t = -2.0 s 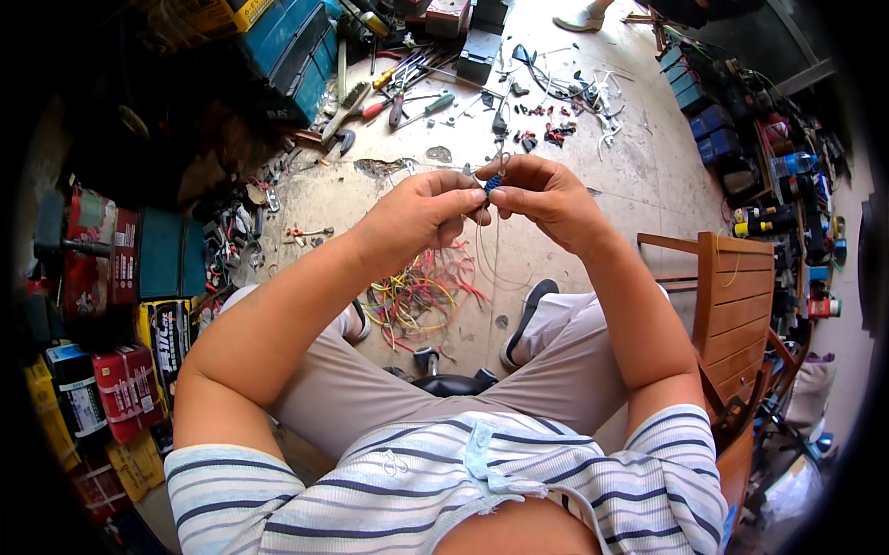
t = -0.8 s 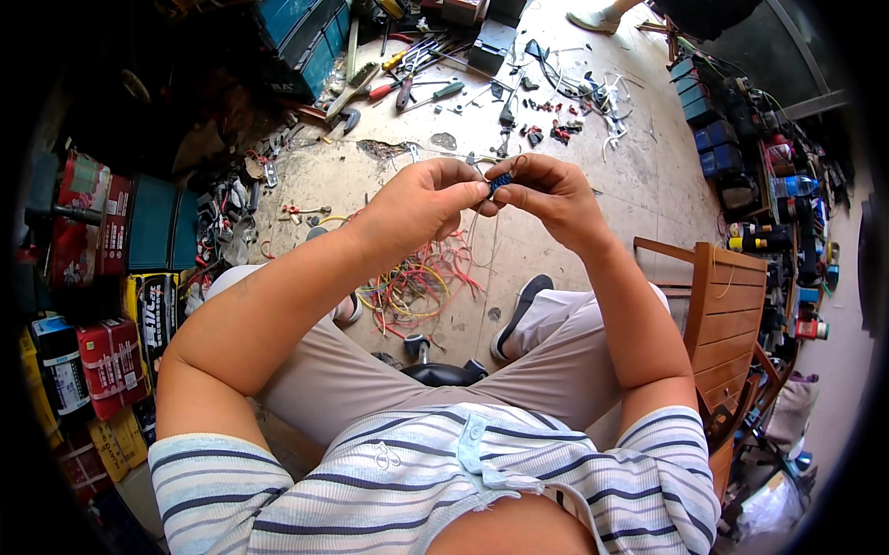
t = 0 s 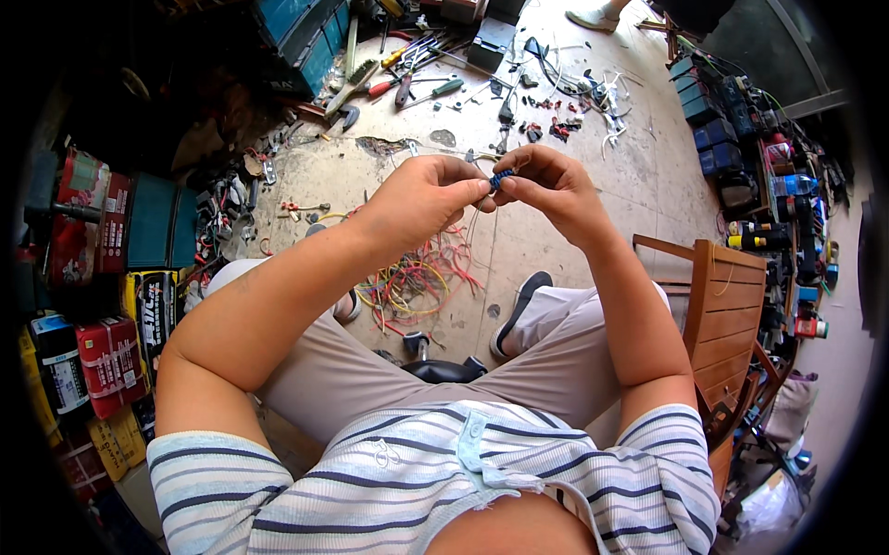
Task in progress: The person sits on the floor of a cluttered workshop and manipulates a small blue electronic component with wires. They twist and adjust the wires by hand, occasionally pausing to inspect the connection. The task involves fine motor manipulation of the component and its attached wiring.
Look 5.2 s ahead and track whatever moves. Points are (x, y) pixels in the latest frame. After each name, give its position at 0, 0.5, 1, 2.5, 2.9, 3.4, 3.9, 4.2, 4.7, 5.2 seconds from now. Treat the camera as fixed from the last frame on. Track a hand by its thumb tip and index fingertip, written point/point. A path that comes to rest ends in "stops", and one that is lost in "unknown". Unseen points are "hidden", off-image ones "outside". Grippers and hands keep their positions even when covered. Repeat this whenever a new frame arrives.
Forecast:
small blue electronic component with wires: (500, 179) (509, 197) (510, 205) (509, 199) (501, 203) (501, 215) (503, 222) stops
left hand: (491, 186)/(492, 191) (494, 203)/(491, 209) (492, 208)/(489, 217) (480, 201)/(481, 207) (483, 218)/(480, 226) (483, 219)/(483, 226) (493, 223)/(478, 229) (492, 223)/(476, 225) (491, 231)/(475, 235) (489, 229)/(483, 235)
right hand: (509, 184)/(498, 170) (508, 215)/(499, 193) (512, 220)/(504, 199) (507, 209)/(501, 206) (500, 209)/(494, 209) (507, 215)/(496, 221) (506, 222)/(500, 229) (511, 208)/(502, 226) (502, 214)/(505, 235) (496, 206)/(500, 227)

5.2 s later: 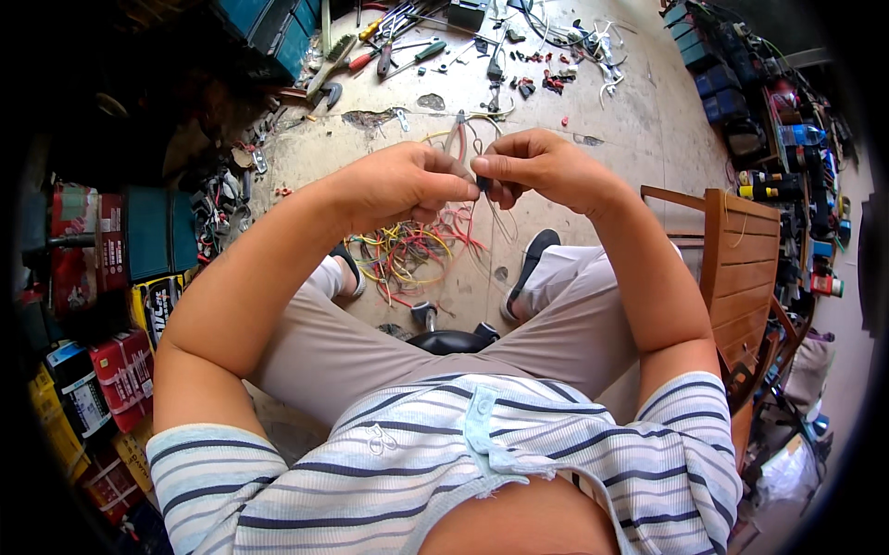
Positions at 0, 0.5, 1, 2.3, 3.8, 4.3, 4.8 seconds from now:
small blue electronic component with wires: (482, 182) (469, 131) (473, 137) (462, 121) (473, 123) (476, 140) (476, 145)
left hand: (474, 189)/(469, 196) (466, 145)/(466, 149) (465, 147)/(465, 156) (455, 133)/(454, 138) (459, 132)/(462, 138) (468, 141)/(477, 145) (467, 151)/(466, 155)
right hand: (479, 163)/(488, 185) (469, 163)/(470, 170) (472, 166)/(475, 175) (481, 140)/(484, 138) (493, 127)/(480, 126) (492, 132)/(482, 129) (492, 132)/(485, 144)

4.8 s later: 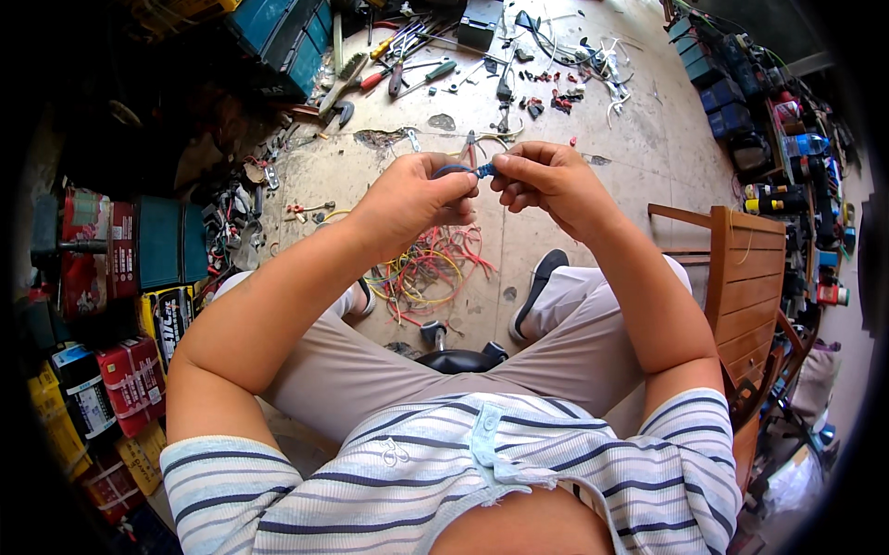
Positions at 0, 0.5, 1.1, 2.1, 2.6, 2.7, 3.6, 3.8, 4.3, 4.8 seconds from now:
small blue electronic component with wires: (486, 171) (489, 182) (492, 177) (488, 185) (492, 173) (491, 170) (479, 156) (485, 160) (461, 222) hidden
left hand: (478, 177)/(477, 181) (478, 187)/(477, 187) (475, 184)/(466, 190) (469, 177)/(463, 178) (482, 177)/(476, 170) (482, 180)/(479, 167) (472, 150)/(472, 151) (481, 158)/(480, 151) (455, 246)/(469, 225) (467, 193)/(458, 192)
right hand: (503, 158)/(496, 169) (499, 170)/(498, 183) (495, 187)/(484, 173) (490, 189)/(491, 190) (496, 175)/(499, 181) (498, 164)/(497, 172) (489, 159)/(482, 165) (496, 156)/(485, 164) (473, 217)/(459, 234) (466, 226)/(465, 237)

